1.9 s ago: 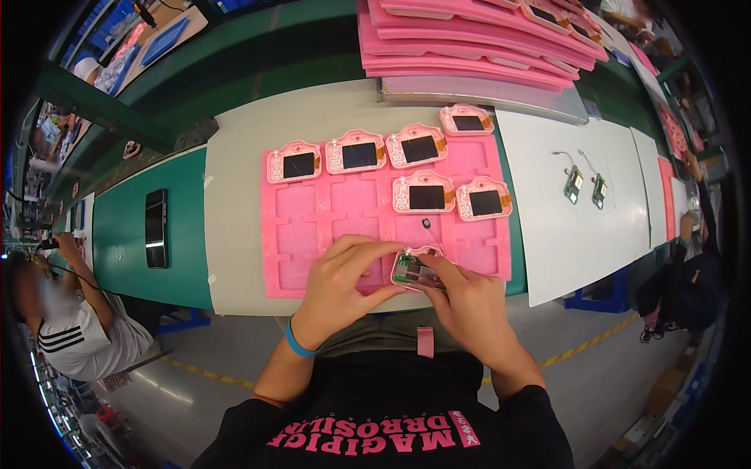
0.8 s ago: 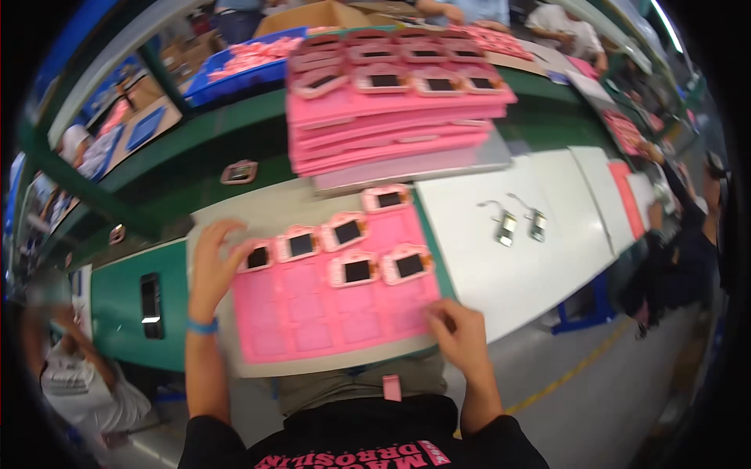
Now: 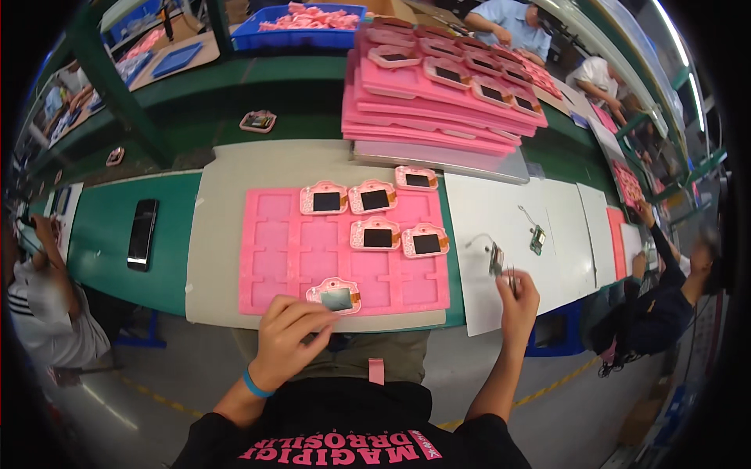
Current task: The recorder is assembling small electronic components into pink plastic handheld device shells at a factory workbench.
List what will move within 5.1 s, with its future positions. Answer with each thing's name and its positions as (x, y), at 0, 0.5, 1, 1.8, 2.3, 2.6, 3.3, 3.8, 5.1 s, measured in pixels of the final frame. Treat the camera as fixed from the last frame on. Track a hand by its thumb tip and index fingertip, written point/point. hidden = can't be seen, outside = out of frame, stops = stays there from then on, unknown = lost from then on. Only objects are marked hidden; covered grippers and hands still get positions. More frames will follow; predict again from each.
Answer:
green circuit board with wire: (495, 260) (329, 335) (316, 300) (337, 282) (331, 284) (318, 302) (321, 307) (321, 308) (335, 300)
metal tweezers: (514, 285) (367, 380) (387, 338) (366, 335) (358, 338) (350, 337) (350, 337) (349, 337) (336, 306)
left hand: (326, 338)/(335, 328) (334, 347)/(351, 350) (327, 312)/(326, 323) (341, 299)/(338, 287) (336, 301)/(332, 287) (318, 315)/(321, 305) (322, 319)/(328, 314) (325, 321)/(329, 311) (301, 297)/(314, 287)
right hand: (496, 286)/(501, 277) (352, 373)/(352, 358) (395, 334)/(375, 333) (366, 336)/(354, 335) (355, 332)/(350, 338) (351, 342)/(350, 346) (351, 347)/(356, 343) (352, 348)/(357, 343) (343, 319)/(333, 291)

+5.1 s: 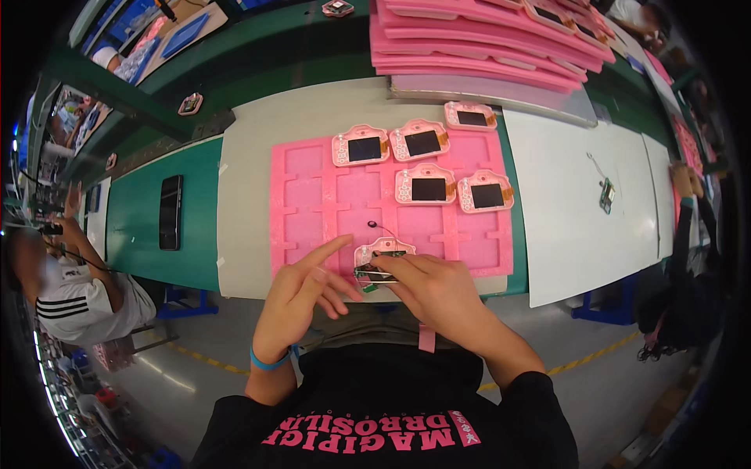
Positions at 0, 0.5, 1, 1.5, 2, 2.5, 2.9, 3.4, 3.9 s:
pink device shell with screen: (383, 258) (380, 261) (361, 260) (313, 62) (279, 68) stops
pink device shell with screen: (360, 147) (360, 147) (360, 147) (360, 147) (359, 149) (368, 269) (374, 272) stops
green circuit board with wire: (378, 269) (374, 265) (359, 262) (313, 62) (279, 68) stops
green circuit board with wire: (607, 196) (607, 196) (607, 196) (607, 196) (605, 197) (585, 210) (362, 324) (331, 281) (368, 257)
metal tweezers: (381, 273) (398, 272) (476, 268) (477, 273) (607, 214) (601, 233) (396, 352) (440, 315) (430, 310)
left hand: (338, 268)/(355, 251) (375, 286)/(368, 242) (360, 287)/(351, 242) (315, 113)/(307, 84) (341, 172)/(344, 163) (356, 291)/(355, 283) (377, 324)/(389, 303) (350, 276)/(359, 275) (383, 266)/(381, 259)
right hand: (389, 287)/(377, 256) (404, 280)/(395, 257) (442, 273)/(451, 258) (469, 269)/(473, 264) (601, 207)/(610, 202) (584, 237)/(588, 230) (382, 353)/(390, 335) (421, 316)/(418, 297) (427, 308)/(413, 309)

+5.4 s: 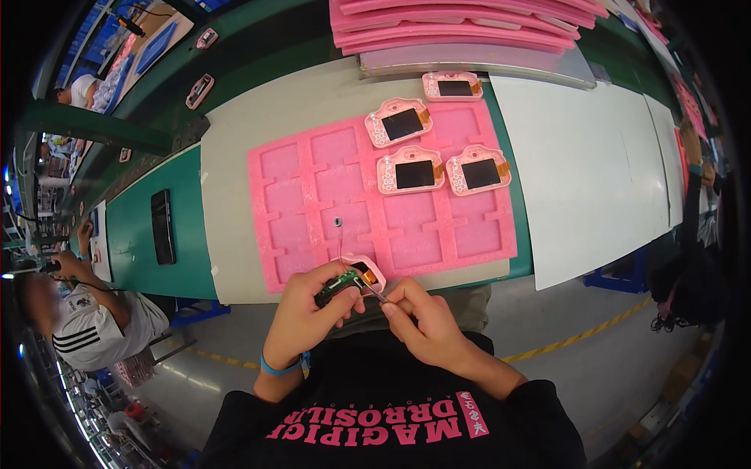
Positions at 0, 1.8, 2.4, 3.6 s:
green circuit board with wire: (340, 286) (338, 301) (320, 318) (320, 304)
metal tweezers: (383, 298) (381, 278) (392, 274) (412, 252)
left hand: (351, 291)/(360, 282) (332, 277)/(350, 246) (366, 311)/(362, 244) (393, 272)/(378, 217)
right hand: (386, 311)/(390, 309) (386, 281)/(368, 252) (387, 292)/(375, 262) (418, 259)/(406, 232)

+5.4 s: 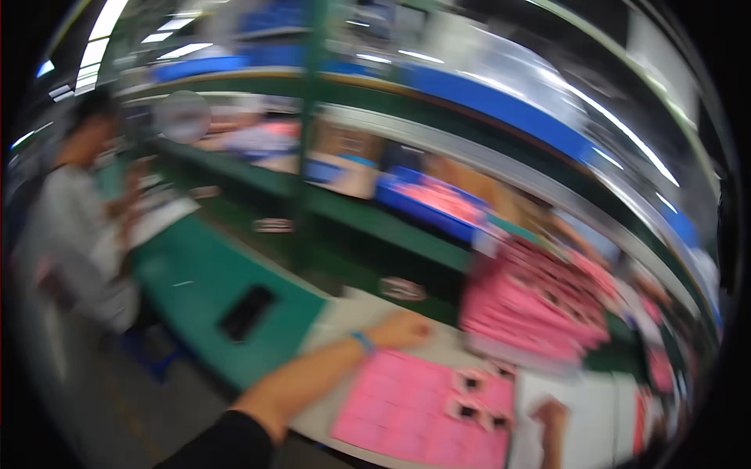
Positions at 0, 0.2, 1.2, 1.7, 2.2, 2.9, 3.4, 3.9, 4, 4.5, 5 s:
pink device shell with screen: (496, 421) (496, 421) (496, 421) (496, 421) (496, 421) (496, 421) (494, 417) (442, 448) (447, 451) stops
green circuit board with wire: hidden hidden (581, 416) (581, 416) (579, 415) (420, 468) outside (395, 460) (409, 461) (431, 442) (428, 441)
metal tweezers: hidden hidden hidden (524, 401) (584, 420) outside (491, 428) (452, 462) (466, 467) outside outside
left hand: (421, 341)/(418, 339) (427, 336)/(426, 336) (393, 333)/(395, 332) (404, 330)/(408, 332) (406, 328)/(408, 329) outside/(422, 463) (402, 467)/outside (407, 464)/outside (427, 464)/(421, 462) (442, 451)/(440, 443) (440, 449)/(440, 441)
right hand: (480, 375)/(472, 381) (396, 326)/(392, 332) (514, 402)/(518, 402) (526, 396)/(523, 405) (578, 419)/(583, 419) outside (491, 435)/(493, 424) outside/(449, 458) outside/(461, 467) outside outside

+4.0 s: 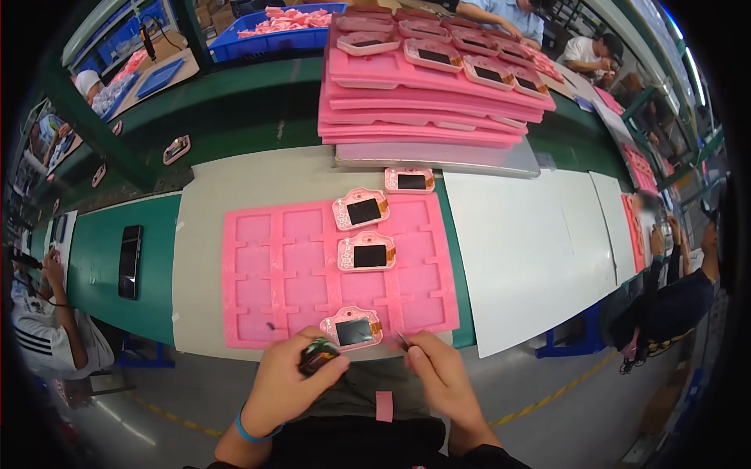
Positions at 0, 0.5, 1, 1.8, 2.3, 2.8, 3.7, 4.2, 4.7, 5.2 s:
pink device shell with screen: (351, 329) (351, 329) (351, 329) (351, 329) (351, 329) (351, 329) (364, 315) (368, 312) (275, 159) (248, 134)
green circuit board with wire: (317, 355) (342, 318) (333, 319) (322, 357) (324, 352) (337, 340) (365, 315) (369, 313) (275, 159) (248, 134)
metal tweezers: (405, 342) (397, 367) (384, 373) (361, 364) (364, 362) (375, 357) (370, 327) (387, 315) (418, 303) (500, 288)
left hand: (337, 357)/(334, 353) (363, 328)/(357, 316) (358, 326)/(354, 313) (341, 363)/(345, 349) (343, 360)/(348, 349) (356, 342)/(362, 338) (349, 336)/(356, 291) (347, 335)/(346, 292) (261, 188)/(255, 156) (281, 192)/(289, 188)
right hand: (408, 352)/(399, 343) (392, 360)/(380, 368) (379, 360)/(371, 373) (370, 375)/(364, 375) (377, 374)/(370, 367) (381, 375)/(376, 358) (372, 333)/(368, 306) (381, 323)/(385, 297) (412, 308)/(416, 295) (493, 289)/(496, 279)

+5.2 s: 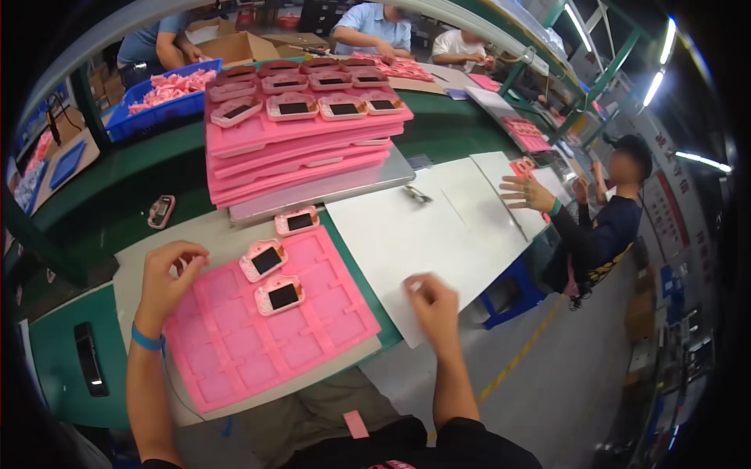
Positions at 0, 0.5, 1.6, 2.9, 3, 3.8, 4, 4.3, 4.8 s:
green circuit board with wire: (417, 195) (409, 212) (265, 391) (248, 411) (251, 406) (285, 357) (284, 356) stops
metal tweezers: (413, 288) hidden (323, 383) (340, 372) (342, 375) (328, 398) stops
left hand: (199, 263)/(205, 258) (310, 406)/(320, 387) (294, 379)/(300, 357) (279, 406)/(284, 405) (280, 402)/(284, 401) (293, 363)/(288, 351) (292, 362)/(287, 350) (285, 366)/(282, 348) (286, 363)/(281, 348)
right hand: (406, 291)/(407, 282) (414, 223)/(421, 209) (312, 387)/(301, 370) (342, 380)/(329, 376) (347, 378)/(332, 377) (325, 390)/(318, 400) (323, 389)/(317, 400) (318, 387)/(312, 397) (316, 388)/(311, 398)

